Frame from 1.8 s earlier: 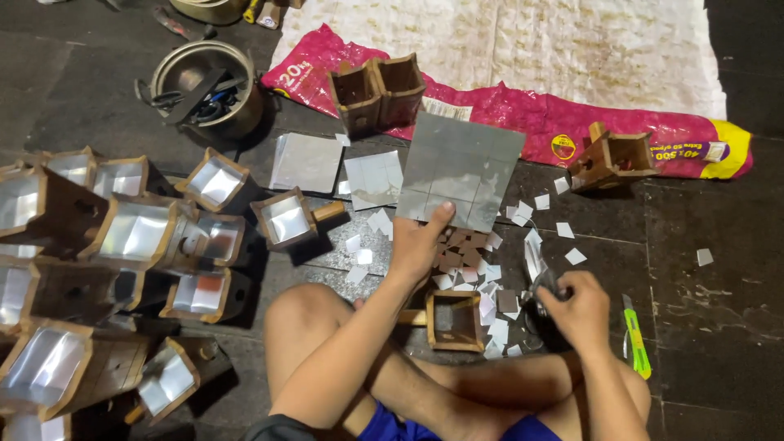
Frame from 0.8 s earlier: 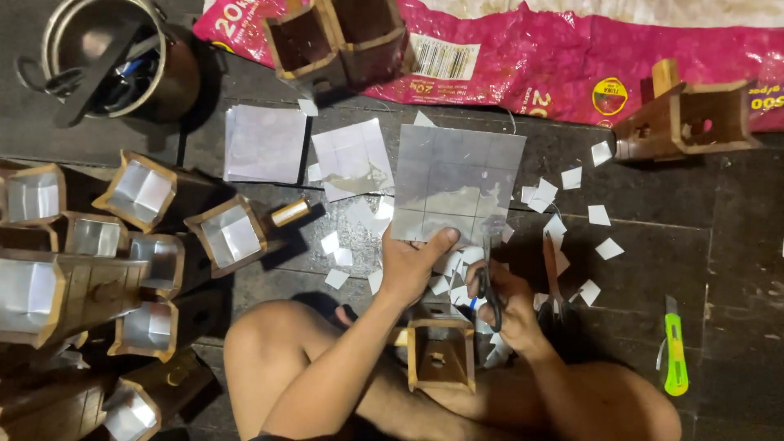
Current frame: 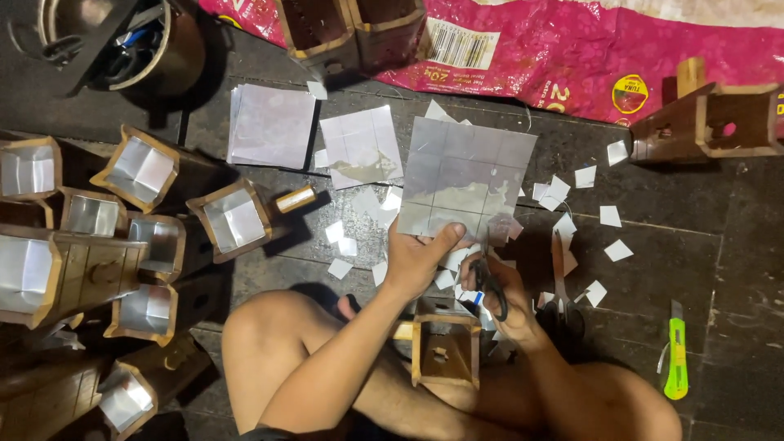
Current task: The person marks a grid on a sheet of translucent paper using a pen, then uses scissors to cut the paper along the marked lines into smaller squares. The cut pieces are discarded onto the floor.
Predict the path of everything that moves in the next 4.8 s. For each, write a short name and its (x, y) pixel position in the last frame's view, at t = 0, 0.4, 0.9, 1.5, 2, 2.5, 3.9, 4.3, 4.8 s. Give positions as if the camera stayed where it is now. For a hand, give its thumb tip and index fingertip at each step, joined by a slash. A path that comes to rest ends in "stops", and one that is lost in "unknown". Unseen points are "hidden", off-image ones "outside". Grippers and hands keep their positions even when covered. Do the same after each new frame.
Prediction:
grid-marked silvery sheet: (464, 183) (464, 184) (466, 187) (463, 186) (468, 187) (465, 188) (443, 180) (461, 167) (488, 180)
left hand: (465, 226)/(446, 219) (464, 230)/(449, 223) (455, 235)/(447, 231) (460, 224)/(455, 222) (460, 235)/(456, 233) (463, 234)/(459, 230) (447, 212)/(436, 217) (452, 218)/(436, 207) (453, 228)/(447, 210)
right hand: (491, 301)/(469, 289) (486, 300)/(467, 285) (481, 299)/(470, 293) (472, 294)/(474, 300) (481, 293)/(476, 296) (482, 291)/(475, 294) (473, 308)/(461, 308) (476, 306)/(470, 302) (475, 296)/(466, 297)

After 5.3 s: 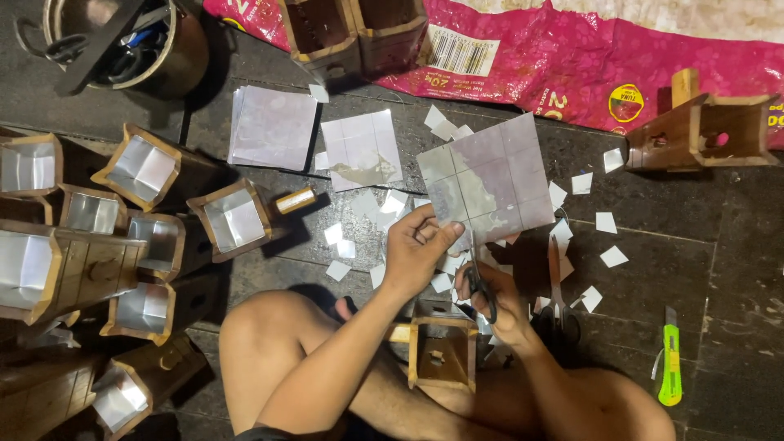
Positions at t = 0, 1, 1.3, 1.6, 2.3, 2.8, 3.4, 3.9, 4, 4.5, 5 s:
black-handled scissors: (477, 277) (473, 275) (474, 276) (475, 276) (479, 276) (481, 278) (481, 275) (481, 272) (481, 272) (480, 274) (535, 267)
right hand: (475, 298)/(462, 300) (466, 297)/(460, 301) (467, 296)/(463, 302) (464, 296)/(464, 305) (472, 294)/(471, 307) (474, 295)/(473, 306) (475, 292)/(468, 300) (469, 289)/(467, 296) (468, 289)/(467, 295) (465, 288)/(470, 300) (537, 271)/(517, 249)

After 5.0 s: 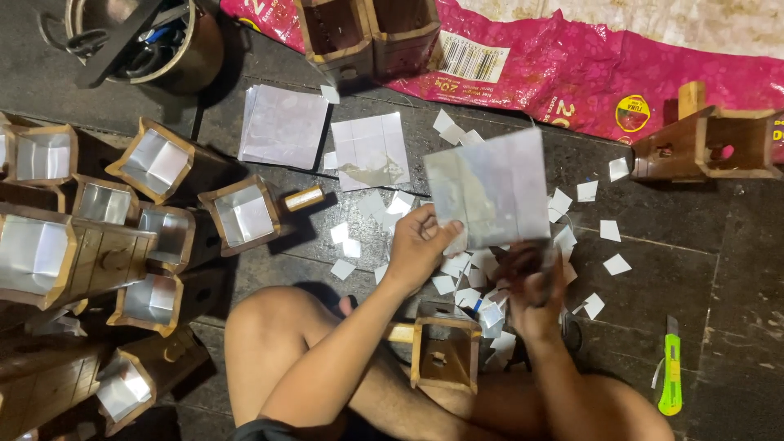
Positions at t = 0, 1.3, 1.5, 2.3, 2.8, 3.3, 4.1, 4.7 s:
grid-marked silvery sheet: (489, 194) (514, 215) (512, 214) (438, 171) (460, 186) (463, 188) (462, 186) (469, 192)
black-handled scissors: (539, 269) (561, 252) (560, 252) (484, 275) (487, 268) stops
left hand: (458, 224)/(455, 213) (476, 251)/(484, 246) (483, 276)/(485, 224) (437, 207)/(437, 206) (458, 219)/(457, 222) (460, 219)/(462, 221) (459, 219)/(459, 218) (468, 220)/(468, 221)
right hand: (541, 273)/(522, 251) (522, 256)/(549, 242) (524, 257)/(551, 243) (471, 293)/(474, 294) (483, 281)/(473, 287) (482, 280)/(472, 288) (478, 287)/(482, 301) (482, 282)/(478, 296)

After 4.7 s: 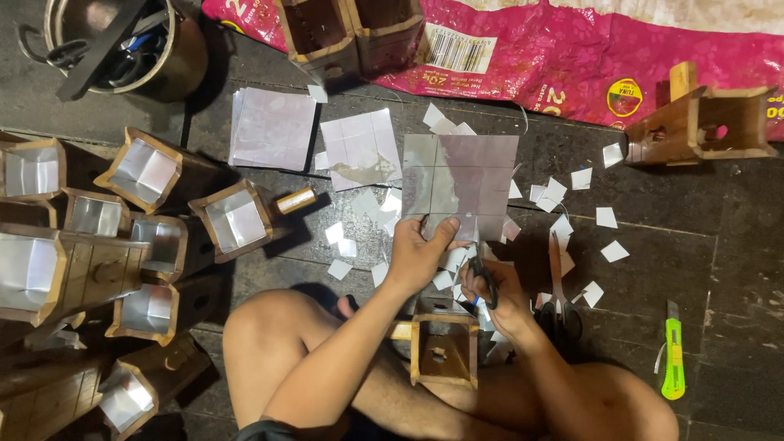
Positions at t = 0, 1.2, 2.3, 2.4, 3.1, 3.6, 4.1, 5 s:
grid-marked silvery sheet: (457, 189) (442, 170) (482, 184) (484, 183) (484, 180) (482, 176) (485, 179) (491, 182)
black-handled scissors: (480, 266) (469, 277) (471, 271) (470, 269) (471, 267) (473, 270) stops
left hand: (457, 217)/(458, 218) (434, 211)/(426, 207) (447, 223)/(430, 185) (448, 223)/(432, 185) (447, 222)/(432, 192) (446, 221)/(430, 191) (449, 224)/(433, 194) (452, 226)/(442, 198)

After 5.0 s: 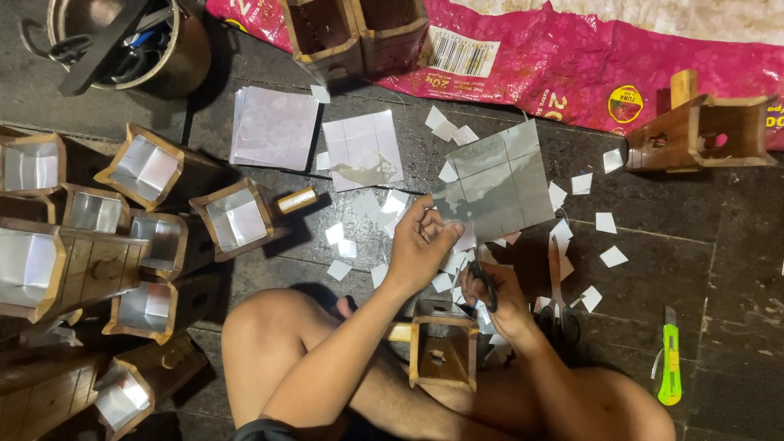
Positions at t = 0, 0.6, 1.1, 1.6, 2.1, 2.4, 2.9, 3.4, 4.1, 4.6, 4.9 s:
grid-marked silvery sheet: (494, 185) (492, 182) (486, 183) (506, 215) (503, 215) (505, 212) (507, 216) (503, 217) (512, 210) (452, 182) (437, 172)
black-handled scissors: (480, 271) (479, 270) (529, 263) (548, 246) (543, 248) (546, 244) (543, 250) (539, 253) (550, 246) (488, 267) (470, 271)
left hand: (455, 227)/(445, 200) (454, 226)/(443, 200) (446, 219)/(441, 204) (463, 246)/(465, 206) (448, 239)/(449, 194) (449, 237)/(442, 176) (457, 244)/(408, 178) (467, 251)/(489, 228) (485, 255)/(478, 231) (425, 206)/(419, 197) (414, 204)/(401, 191)
right hand: (473, 282)/(474, 300) (470, 283)/(476, 301) (523, 267)/(503, 265) (522, 246)/(553, 245) (512, 248)/(542, 246) (515, 247)/(545, 245) (519, 255)/(557, 250) (522, 253)/(549, 252) (517, 245)/(544, 245) (473, 265)/(483, 260) (457, 286)/(459, 291)

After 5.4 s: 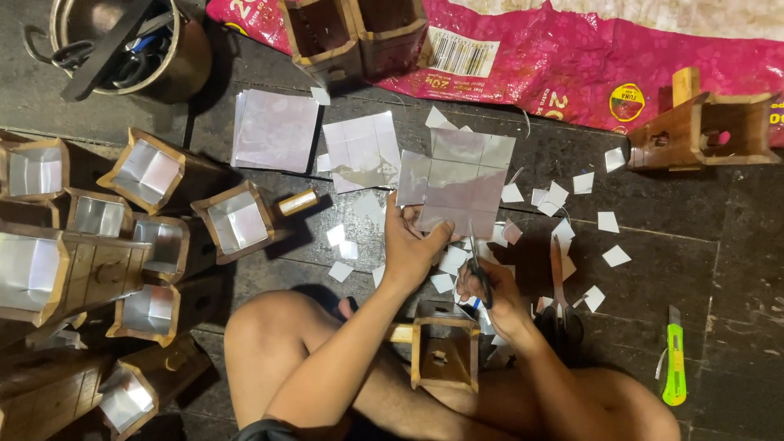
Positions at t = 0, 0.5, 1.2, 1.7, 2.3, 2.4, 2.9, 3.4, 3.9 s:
black-handled scissors: (477, 267) (477, 269) (476, 269) (476, 270) (482, 270) (482, 270) (479, 270) (479, 269) (492, 288)
left hand: (450, 224)/(418, 191) (449, 225)/(416, 189) (451, 226)/(422, 193) (448, 226)/(418, 190) (456, 229)/(428, 193) (456, 229)/(427, 193) (456, 228)/(430, 195) (457, 229)/(423, 193) (427, 208)/(402, 188)
right hand: (470, 280)/(468, 295) (471, 280)/(466, 293) (466, 285)/(468, 302) (467, 282)/(469, 303) (474, 284)/(469, 300) (475, 282)/(469, 298) (469, 280)/(471, 300) (470, 279)/(468, 301) (481, 298)/(466, 289)

